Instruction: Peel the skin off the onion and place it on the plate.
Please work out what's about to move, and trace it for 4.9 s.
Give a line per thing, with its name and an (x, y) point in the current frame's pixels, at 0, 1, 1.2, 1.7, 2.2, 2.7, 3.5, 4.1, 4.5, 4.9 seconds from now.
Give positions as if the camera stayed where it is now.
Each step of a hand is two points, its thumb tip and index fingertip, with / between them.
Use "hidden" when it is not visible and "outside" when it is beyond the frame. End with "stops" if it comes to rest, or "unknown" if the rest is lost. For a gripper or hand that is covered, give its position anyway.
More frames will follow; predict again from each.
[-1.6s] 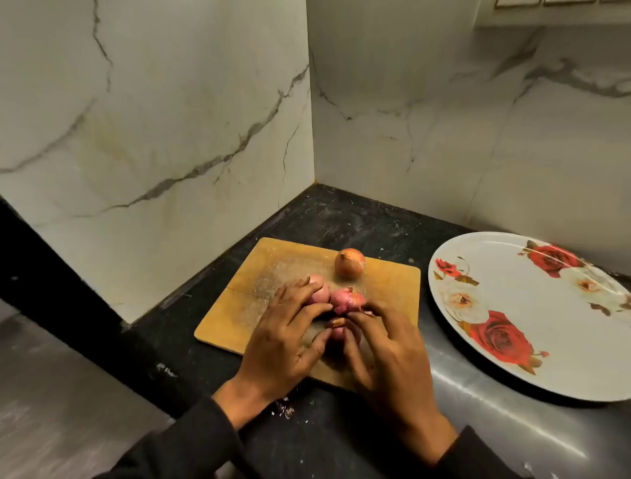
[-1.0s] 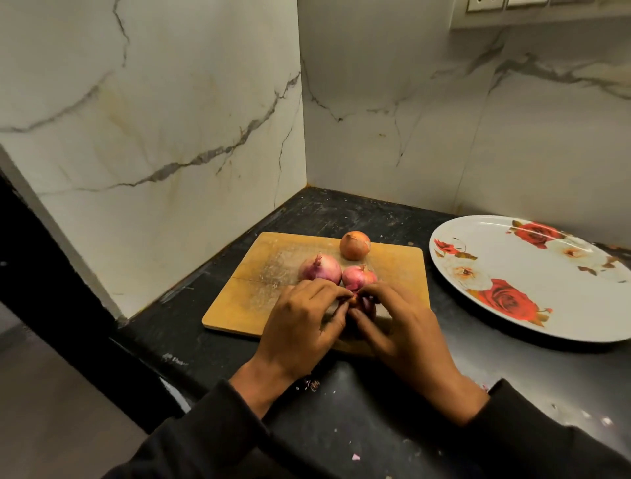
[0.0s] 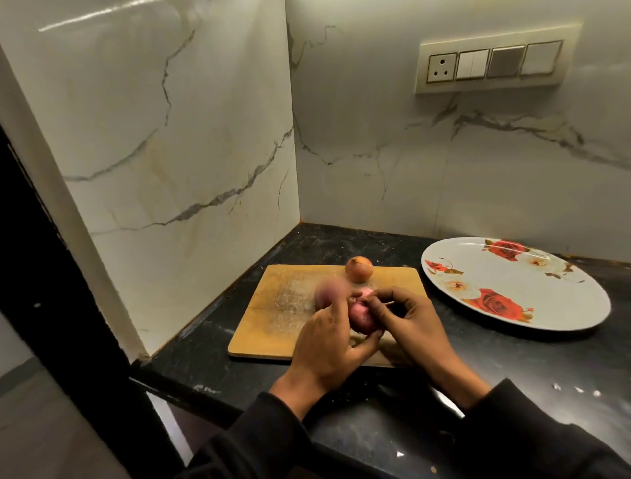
small dark red onion: (362, 315) (359, 320) (358, 324) (359, 321) (356, 306) (356, 306) (344, 305) (341, 304) (338, 301) (328, 298)
left hand: (384, 331)/(361, 290) (378, 327)/(358, 300) (376, 330)/(356, 302) (378, 333)/(357, 300) (371, 322)/(365, 285) (369, 309)/(368, 295) (357, 296)/(361, 301) (332, 278)/(360, 315) (346, 288)/(346, 293) (342, 285)/(336, 284)
right hand: (366, 302)/(363, 301) (366, 296)/(354, 304) (367, 298)/(354, 310) (367, 297)/(357, 306) (365, 298)/(366, 313) (367, 295)/(369, 316) (357, 298)/(358, 319) (370, 293)/(374, 315) (367, 318)/(363, 316) (365, 310)/(378, 304)

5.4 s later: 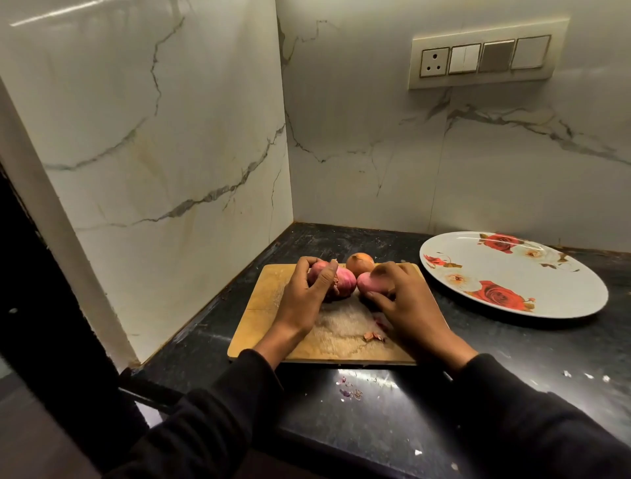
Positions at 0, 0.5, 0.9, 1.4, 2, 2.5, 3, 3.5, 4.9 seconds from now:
small dark red onion: (320, 276) (328, 283) (337, 291) (357, 302) stops
left hand: (335, 262)/(330, 266) (335, 266)/(336, 276) (334, 272)/(347, 277) (352, 291)/(364, 283) (362, 294)/(366, 292) (354, 285)/(373, 306) (349, 283)/(366, 305) (353, 284)/(365, 304) (360, 295)/(365, 284)
right hand: (365, 290)/(370, 275) (365, 293)/(365, 268) (366, 290)/(367, 270) (367, 305)/(370, 295) (373, 296)/(369, 294) (375, 299)/(368, 296) (363, 299)/(363, 288) (377, 298)/(369, 296) (371, 297)/(368, 294)

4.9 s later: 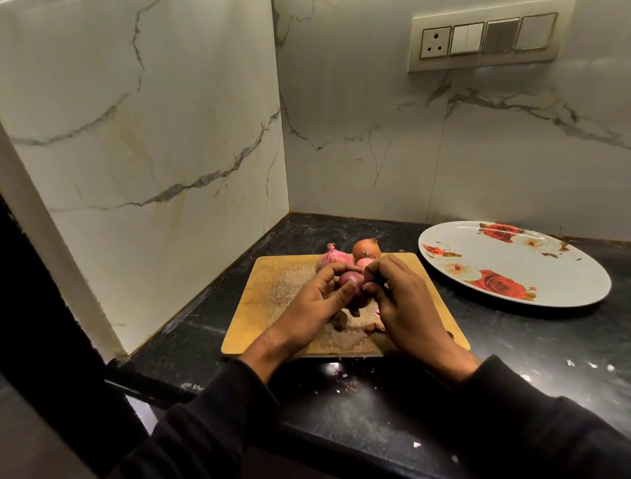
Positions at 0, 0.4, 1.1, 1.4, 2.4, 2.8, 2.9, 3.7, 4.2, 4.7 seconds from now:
small dark red onion: (354, 287) (356, 289) (347, 282) (344, 276) (345, 286) (344, 285) (346, 286) stops
left hand: (357, 283)/(362, 272) (348, 273)/(367, 277) (335, 271)/(355, 267) (341, 274)/(346, 262) (354, 291)/(346, 268) (352, 288)/(348, 268) (353, 289)/(349, 270) (352, 288)/(351, 271) stops
right hand: (369, 285)/(365, 282) (371, 283)/(363, 280) (374, 279)/(371, 275) (373, 278)/(363, 269) (366, 282)/(362, 278) (359, 286)/(357, 275) (364, 287)/(359, 279) (366, 280)/(367, 282) (361, 281)/(359, 280) (362, 277)/(367, 281)

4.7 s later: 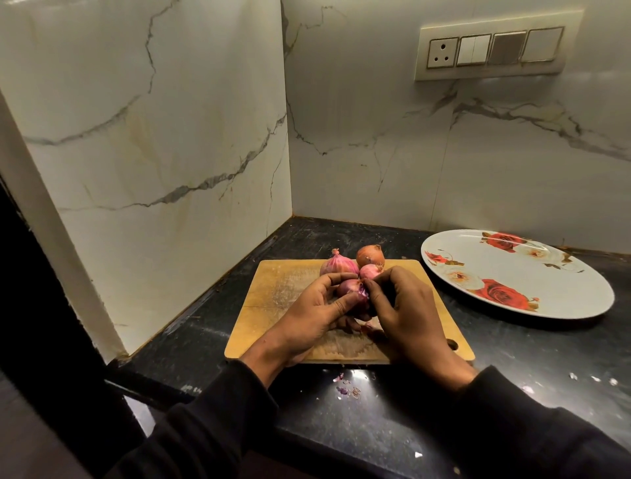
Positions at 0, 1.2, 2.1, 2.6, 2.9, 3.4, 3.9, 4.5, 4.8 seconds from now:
small dark red onion: (353, 292) (354, 293) (356, 292) (357, 290) (360, 288) (352, 288) (354, 285) (344, 280) (349, 284)
left hand: (357, 294)/(359, 276) (349, 288)/(359, 274) (352, 293)/(361, 278) (353, 293)/(361, 278) (343, 291)/(354, 273) (351, 288)/(360, 273) (347, 285)/(354, 267) (346, 285)/(344, 267) (352, 291)/(350, 271)
right hand: (366, 284)/(370, 288) (366, 288)/(362, 286) (367, 284)/(363, 277) (369, 281)/(367, 271) (375, 278)/(372, 269) (369, 283)/(363, 281) (374, 284)/(368, 277) (366, 283)/(359, 280) (366, 285)/(364, 267)

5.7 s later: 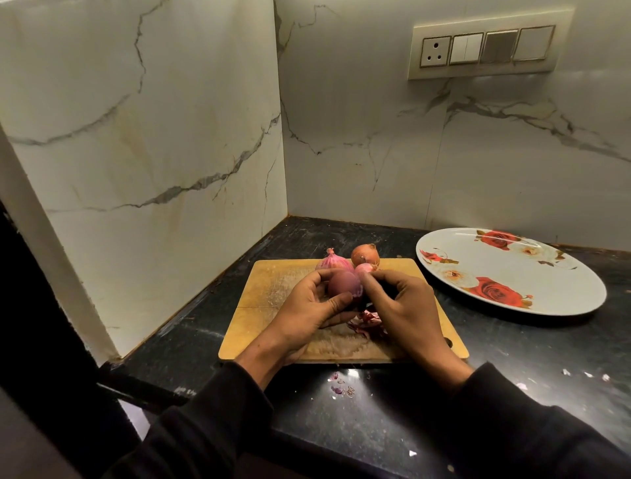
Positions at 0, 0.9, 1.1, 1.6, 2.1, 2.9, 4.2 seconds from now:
left hand: (349, 298)/(348, 274) (350, 295)/(351, 271) (346, 290)/(350, 265) (339, 284)/(346, 259) (339, 283)/(348, 262) (342, 288)/(343, 265) (344, 292)/(345, 269)
right hand: (361, 280)/(355, 274) (369, 275)/(365, 271) (372, 277)/(370, 272) (369, 276)/(361, 270) (368, 287)/(359, 273) (356, 284)/(357, 262) (362, 279)/(361, 265)

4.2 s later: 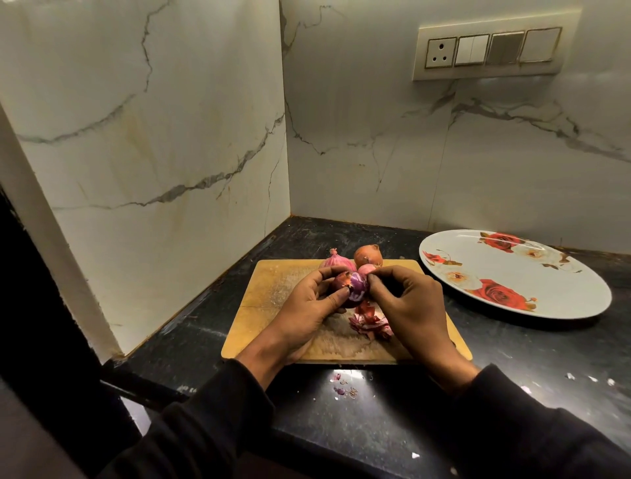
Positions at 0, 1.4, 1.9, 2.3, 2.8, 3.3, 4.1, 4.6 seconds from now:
right hand: (366, 279)/(365, 265) (376, 280)/(371, 271) (379, 283)/(363, 273) (360, 281)/(362, 260) (362, 286)/(359, 278) (368, 283)/(361, 277) (366, 282)/(360, 272) (369, 282)/(364, 267)

